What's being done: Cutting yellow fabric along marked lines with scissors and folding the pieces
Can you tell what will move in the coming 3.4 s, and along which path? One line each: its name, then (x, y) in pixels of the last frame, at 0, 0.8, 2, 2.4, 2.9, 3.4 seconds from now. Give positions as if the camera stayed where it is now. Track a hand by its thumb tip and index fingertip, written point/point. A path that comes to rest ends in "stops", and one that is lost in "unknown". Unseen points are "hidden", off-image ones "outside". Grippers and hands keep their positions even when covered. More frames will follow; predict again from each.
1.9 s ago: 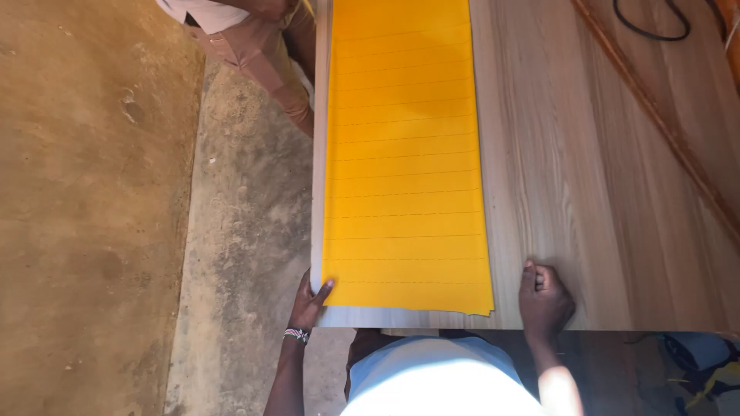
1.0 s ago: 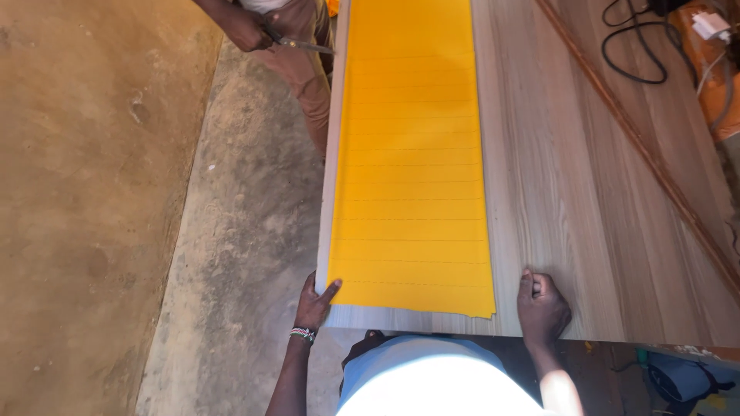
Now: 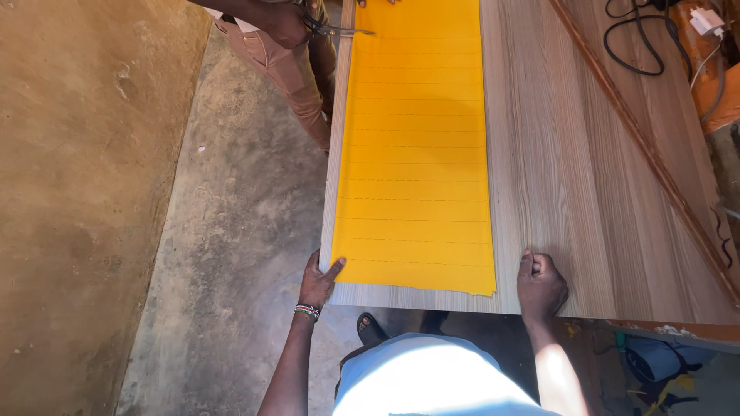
left hand: (352, 258)/(336, 250) (350, 259)/(334, 250) (349, 259)/(334, 250) (349, 259)/(334, 251) (346, 259)/(319, 248) (338, 263)/(332, 265)
right hand: (529, 254)/(527, 263) (529, 254)/(527, 263) (527, 254)/(525, 264) (526, 254)/(525, 263) (526, 256)/(526, 262) (476, 258)/(492, 258)

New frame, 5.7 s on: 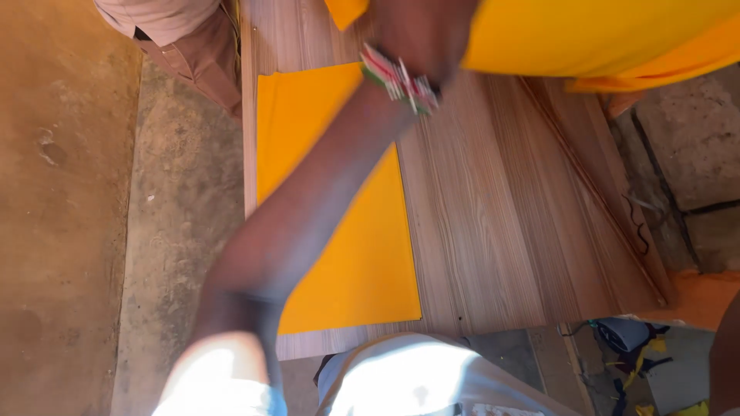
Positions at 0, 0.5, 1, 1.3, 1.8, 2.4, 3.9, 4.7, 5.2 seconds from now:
yellow fabric piece with marked lines: (578, 35) (538, 169) (531, 189) stops
plain yellow fabric panel: hidden hidden (365, 79) (367, 180) (331, 194) (331, 217) (293, 200) (322, 223) (319, 243)
left hand: (510, 30)/(497, 64) (468, 247)/(480, 249) (369, 245)/(375, 240) (317, 211)/(329, 188) (303, 286)/(299, 265) (291, 297)/(291, 287) (243, 297)/(244, 297) (272, 300)/(270, 300) (264, 313)/(263, 313)

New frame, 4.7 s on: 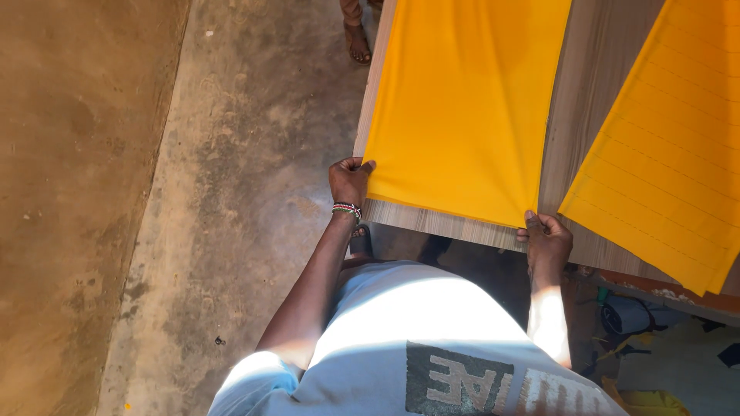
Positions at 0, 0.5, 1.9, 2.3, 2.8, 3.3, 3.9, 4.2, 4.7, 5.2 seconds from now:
plain yellow fabric panel: (465, 98) (455, 118) (460, 124) (469, 103) (471, 83) (473, 73) (473, 67) (474, 70) (479, 71) (474, 75)
left hand: (376, 163)/(372, 163) (367, 173)/(363, 172) (369, 180)/(363, 179) stops
right hand: (531, 212)/(529, 215) (521, 217)/(521, 219) (529, 216)/(529, 220) (523, 173)/(533, 161) (512, 173)/(529, 160) (513, 156)/(527, 143) (529, 84)/(550, 74) (523, 66)/(541, 56) (528, 84)/(544, 73) (526, 86)/(542, 73)

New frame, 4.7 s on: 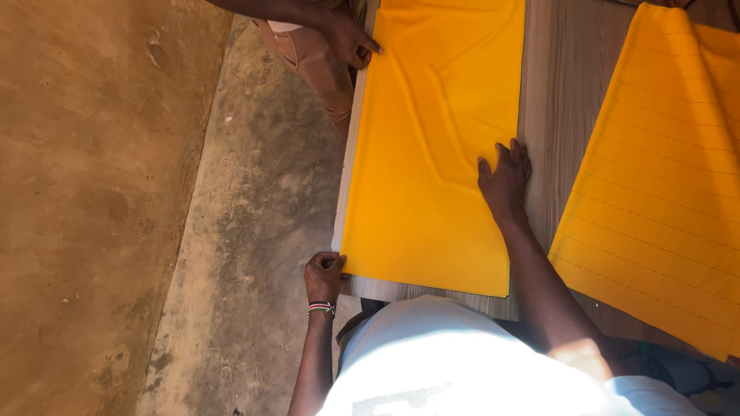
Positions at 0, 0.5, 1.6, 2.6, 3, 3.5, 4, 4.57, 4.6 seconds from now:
left hand: (342, 257)/(339, 260) (340, 258)/(338, 259) (385, 224)/(366, 196) (350, 230)/(333, 209) (347, 234)/(339, 230) (342, 235)/(335, 232) stops
right hand: (480, 158)/(496, 146) (481, 159)/(495, 145) (461, 127)/(486, 105) (467, 254)/(479, 234) (464, 258)/(475, 237) stops

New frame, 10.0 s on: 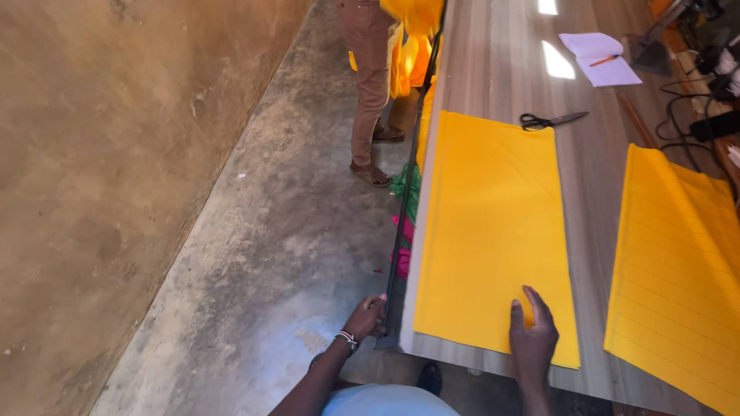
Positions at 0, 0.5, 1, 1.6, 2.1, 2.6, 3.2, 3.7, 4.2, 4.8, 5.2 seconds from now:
long loose yellow fabric: (414, 17) (414, 17) (337, 180) (325, 226) (317, 264) (348, 224) (317, 174) (315, 166) (339, 197) (307, 222) (334, 209)
left hand: (384, 295)/(385, 300) (282, 249)/(293, 260) (325, 235)/(321, 199) (221, 325)/(232, 314) (220, 341)/(229, 316) (272, 289)/(278, 281) (297, 315)/(301, 306) (308, 271)/(316, 273) (264, 261)/(268, 256) (162, 324)/(169, 318) (231, 274)/(236, 268)
right hand: (515, 303)/(524, 289) (371, 297)/(377, 281) (304, 198)/(317, 181) (304, 307)/(304, 300) (294, 332)/(297, 310) (355, 306)/(361, 287) (302, 285)/(307, 278) (343, 256)/(345, 252) (378, 259)/(373, 252) (364, 270)/(364, 273) (365, 263)/(393, 253)

